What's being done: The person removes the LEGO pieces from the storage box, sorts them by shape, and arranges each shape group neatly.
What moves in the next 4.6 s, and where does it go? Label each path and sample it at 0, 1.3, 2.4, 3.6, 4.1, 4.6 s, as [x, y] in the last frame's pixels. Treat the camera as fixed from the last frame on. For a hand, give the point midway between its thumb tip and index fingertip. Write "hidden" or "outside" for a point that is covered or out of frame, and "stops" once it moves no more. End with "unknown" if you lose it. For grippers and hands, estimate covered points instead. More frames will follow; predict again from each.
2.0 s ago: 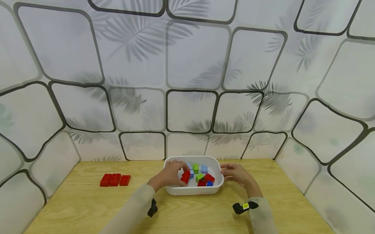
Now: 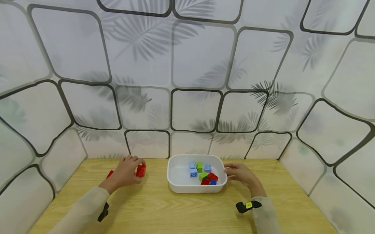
left hand: [143, 171] [141, 177] [141, 178] [162, 165] [200, 166] [207, 179]

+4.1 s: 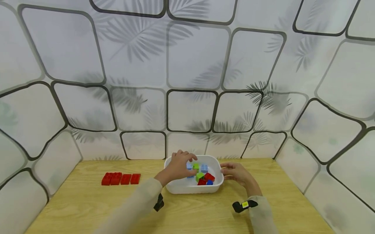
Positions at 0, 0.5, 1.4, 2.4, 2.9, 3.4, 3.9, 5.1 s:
red rectangular LEGO brick: [202, 183] [202, 183] [202, 183] [203, 180] [204, 179] [203, 178] [201, 176] [182, 166]
left hand: [197, 166] [203, 179] [201, 179] [204, 181] [204, 179] [203, 180] [202, 178] [183, 167]

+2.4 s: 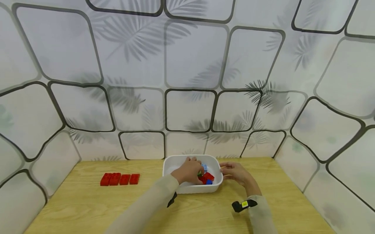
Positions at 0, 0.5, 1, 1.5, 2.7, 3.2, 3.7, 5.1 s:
red rectangular LEGO brick: [203, 180] [203, 179] [202, 178] [200, 175] [181, 166] [169, 163] [155, 167] [147, 172]
left hand: [203, 181] [203, 179] [202, 180] [201, 178] [182, 167] [169, 164] [156, 168] [149, 174]

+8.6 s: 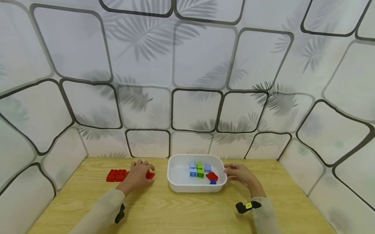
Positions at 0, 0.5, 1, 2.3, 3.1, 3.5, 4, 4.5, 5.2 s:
left hand: [154, 176] [152, 176] [154, 173] [214, 170] [215, 175] [214, 177] [211, 177] stops

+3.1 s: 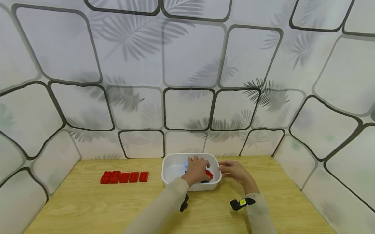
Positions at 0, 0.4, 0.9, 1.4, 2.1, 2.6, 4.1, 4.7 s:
red rectangular LEGO brick: [209, 175] [209, 174] [206, 174] [205, 175] [204, 175] [203, 172] [163, 154] [153, 164]
small dark blue LEGO brick: [205, 181] [204, 182] hidden hidden hidden [196, 181] stops
left hand: [210, 173] [209, 176] [206, 176] [206, 176] [205, 176] [205, 174] [166, 154] [155, 163]

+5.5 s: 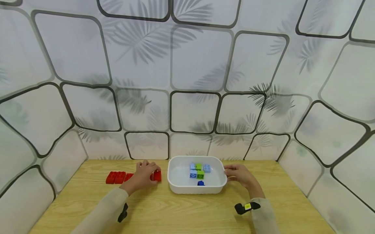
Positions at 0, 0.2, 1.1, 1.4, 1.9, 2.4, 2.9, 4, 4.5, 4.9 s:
left hand: [159, 176] [159, 177] [158, 177] [158, 178] [158, 178] [158, 177] [163, 167] [194, 164] [195, 168] [195, 172]

